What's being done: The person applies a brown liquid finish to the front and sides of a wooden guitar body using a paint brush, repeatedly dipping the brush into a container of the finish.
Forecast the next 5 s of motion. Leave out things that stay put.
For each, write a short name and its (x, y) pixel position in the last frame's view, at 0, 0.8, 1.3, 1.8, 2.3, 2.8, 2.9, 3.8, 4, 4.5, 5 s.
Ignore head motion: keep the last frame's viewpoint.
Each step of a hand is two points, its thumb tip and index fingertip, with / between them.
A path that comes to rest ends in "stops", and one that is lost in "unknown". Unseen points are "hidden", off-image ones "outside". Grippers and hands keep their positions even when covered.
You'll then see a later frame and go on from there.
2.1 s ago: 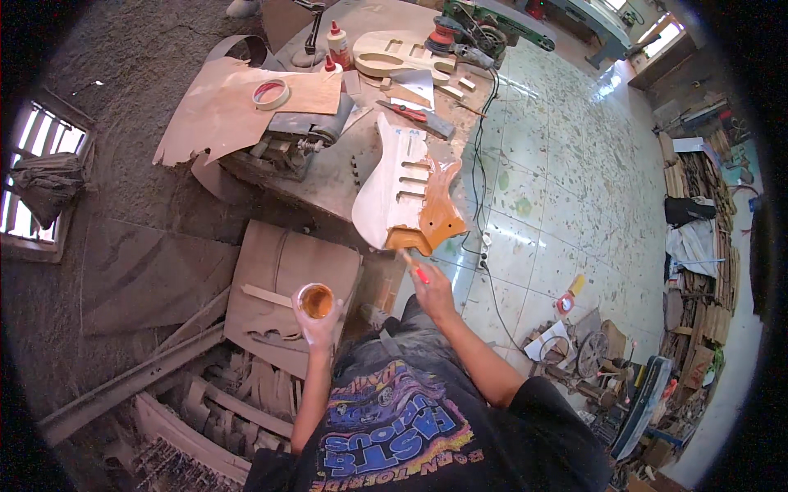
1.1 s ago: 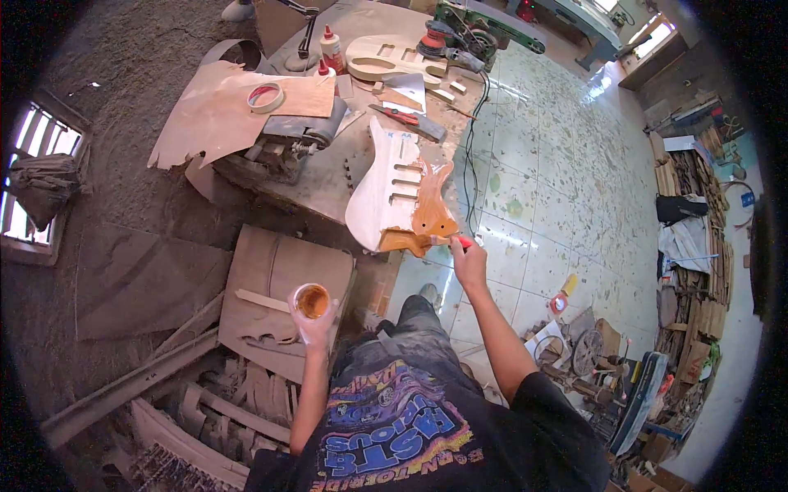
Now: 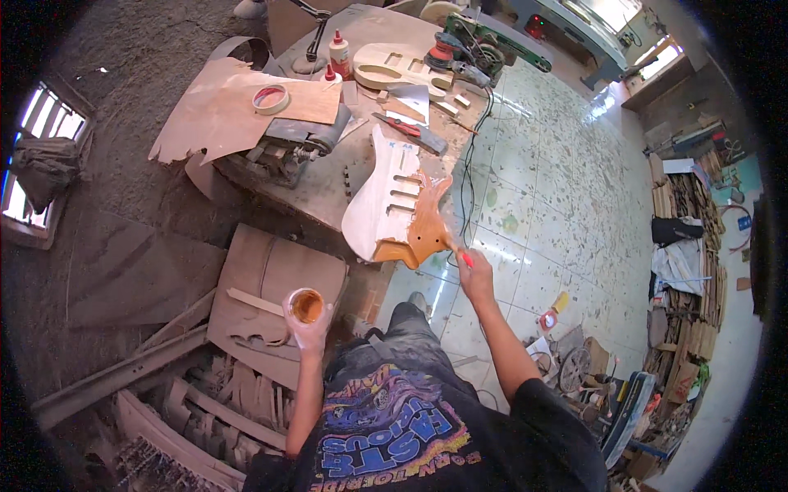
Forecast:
paint brush with red-tipped wooden handle: (458, 251) (456, 225) (459, 196) (439, 209) (438, 239) (437, 240) (437, 232) (382, 275) (399, 263) (404, 271) (406, 276)
small clear cup of brown finish: (307, 306) (347, 303) (365, 313) (368, 313) (368, 306) (345, 295) (338, 296) (301, 298) stops
left hand: (330, 306)/(301, 290) (370, 298)/(340, 290) (387, 303)/(356, 299) (388, 301)/(359, 299) (389, 295)/(358, 293) (369, 290)/(338, 282) (363, 291)/(332, 282) (322, 301)/(298, 281) stops
right hand: (460, 256)/(461, 248) (462, 232)/(460, 225) (466, 196)/(462, 195) (445, 212)/(443, 206) (445, 244)/(441, 235) (435, 250)/(434, 240) (439, 242)/(439, 233) (384, 281)/(389, 274) (399, 271)/(403, 264) (403, 281)/(411, 268) (399, 285)/(406, 274)

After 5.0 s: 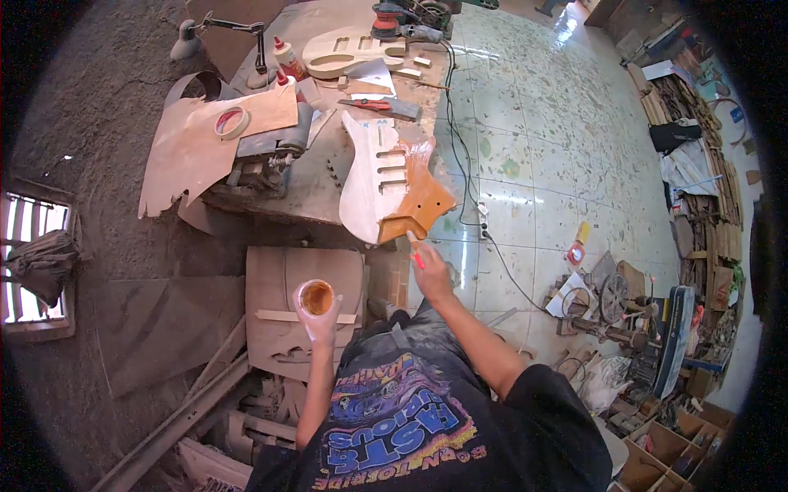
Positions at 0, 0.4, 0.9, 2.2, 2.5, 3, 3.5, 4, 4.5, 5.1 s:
paint brush with red-tipped wooden handle: (415, 248) (398, 261) (400, 256) (422, 255) (366, 287) (378, 287) (409, 233) (403, 193) (397, 222) (384, 211)
small clear cup of brown finish: (316, 298) (317, 298) (321, 295) (340, 284) (357, 284) (360, 284) (369, 248) (361, 234) (365, 267) (371, 287)
left hand: (340, 297)/(310, 283) (341, 298)/(313, 284) (344, 296)/(315, 280) (362, 286)/(335, 269) (377, 289)/(352, 270) (380, 284)/(357, 267) (389, 253)/(366, 237) (378, 227)/(351, 226) (381, 253)/(353, 260) (384, 272)/(358, 284)
right hand: (411, 260)/(415, 247) (403, 268)/(405, 257) (404, 261)/(404, 251) (424, 266)/(423, 258) (371, 293)/(370, 281) (382, 289)/(379, 279) (428, 218)/(425, 220) (412, 185)/(408, 188) (399, 219)/(393, 213) (386, 210)/(382, 207)

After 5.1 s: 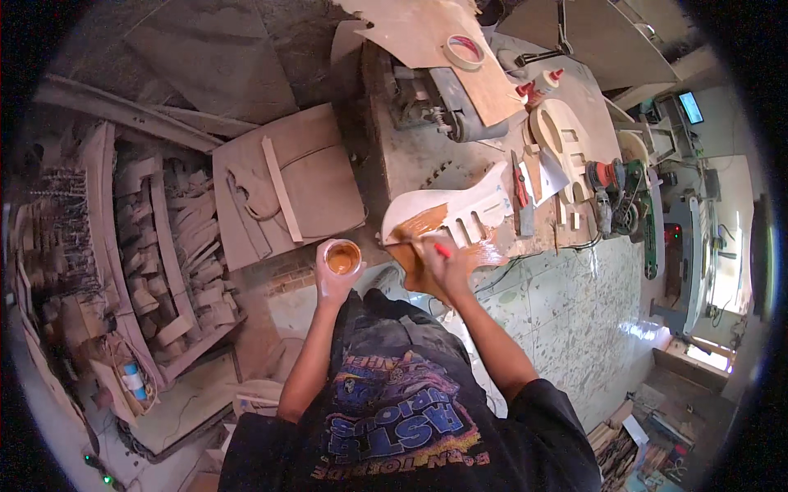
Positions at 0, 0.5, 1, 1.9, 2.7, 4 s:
paint brush with red-tipped wooden handle: (425, 242) (427, 237) (423, 240) (411, 246) (410, 235) (435, 247)
right hand: (426, 245)/(427, 240) (428, 241)/(430, 234) (424, 241)/(426, 234) (421, 247)/(423, 239) (414, 233)/(414, 224) (436, 250)/(437, 246)

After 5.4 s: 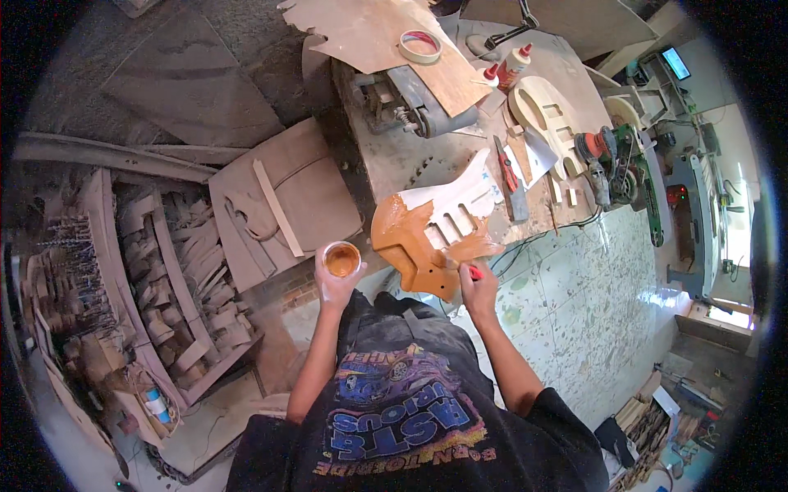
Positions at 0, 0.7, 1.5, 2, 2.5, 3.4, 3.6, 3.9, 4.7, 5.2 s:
paint brush with red-tipped wooden handle: (458, 264) (435, 248) (444, 258) (459, 228) (469, 249) (457, 286) (504, 264) (469, 279) (503, 265) (459, 273)
small clear cup of brown finish: (342, 260) (345, 257) (346, 258) (349, 256) (348, 259) (350, 259) (356, 260) (356, 262) (356, 241) (372, 224)
left hand: (365, 264)/(340, 247) (367, 262)/(345, 243) (368, 263)/(345, 244) (371, 262)/(348, 242) (370, 264)/(348, 245) (374, 266)/(352, 245) (379, 268)/(358, 246) (378, 271)/(358, 247) (376, 256)/(358, 228) (388, 244)/(380, 212)
right hand: (462, 262)/(463, 263) (447, 253)/(446, 252) (449, 262)/(451, 260) (472, 234)/(472, 234) (473, 252)/(474, 250) (463, 288)/(462, 285) (503, 270)/(503, 269) (476, 282)/(479, 277) (492, 271)/(495, 268) (461, 275)/(465, 273)

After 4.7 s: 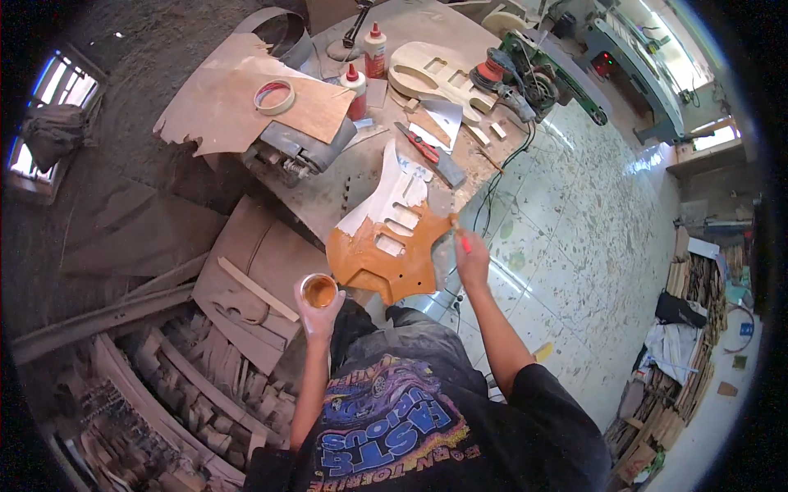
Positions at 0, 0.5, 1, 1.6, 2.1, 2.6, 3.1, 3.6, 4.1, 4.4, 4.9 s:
paint brush with red-tipped wooden handle: (461, 234) (420, 267) (346, 283) (404, 261) (389, 226) (385, 219) (368, 229) (346, 251) (337, 265) (349, 257) (378, 222)
small clear cup of brown finish: (319, 292) (324, 270) (340, 273) (339, 253) (310, 264) (301, 265) (290, 266) (286, 265) (287, 268) (283, 271) (283, 284)
left hand: (342, 294)/(315, 280) (346, 279)/(324, 256) (356, 285)/(345, 258) (358, 263)/(345, 241) (330, 270)/(309, 250) (322, 271)/(300, 251) (311, 272)/(289, 254) (307, 269)/(283, 252) (307, 271)/(285, 255) (305, 273)/(281, 258) (306, 281)/(277, 269)
right hand: (454, 245)/(456, 240) (422, 268)/(426, 264) (342, 288)/(348, 279) (419, 260)/(412, 257) (385, 236)/(389, 227) (381, 229)/(386, 224) (364, 238)/(367, 233) (345, 262)/(346, 254) (335, 272)/(337, 264) (352, 259)/(354, 255) (379, 224)/(381, 221)

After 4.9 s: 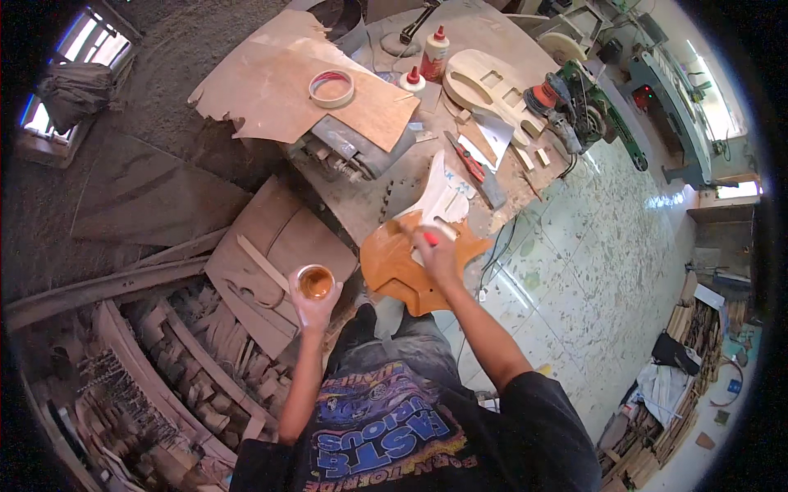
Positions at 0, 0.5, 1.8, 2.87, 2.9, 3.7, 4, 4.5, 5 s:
paint brush with red-tipped wooden handle: (419, 232) (446, 192) (452, 152) (428, 277) (429, 277) (433, 280) (433, 281) (435, 279) (448, 275)
small clear cup of brown finish: (315, 283) (335, 303) (359, 309) (413, 278) (414, 278) (419, 274) stops
left hand: (340, 283)/(311, 266) (360, 299)/(326, 288) (383, 303)/(350, 296) (434, 280)/(415, 265) (435, 279)/(415, 264) (439, 279)/(418, 263) (439, 279)/(419, 264) (438, 281)/(417, 263) (435, 276)/(414, 259)
right hand: (420, 235)/(422, 232) (444, 201)/(444, 198) (450, 157)/(451, 154) (427, 288)/(425, 277) (428, 287)/(426, 277) (430, 286)/(430, 276) (431, 287)/(430, 276) (435, 287)/(435, 278) (453, 279)/(451, 270)

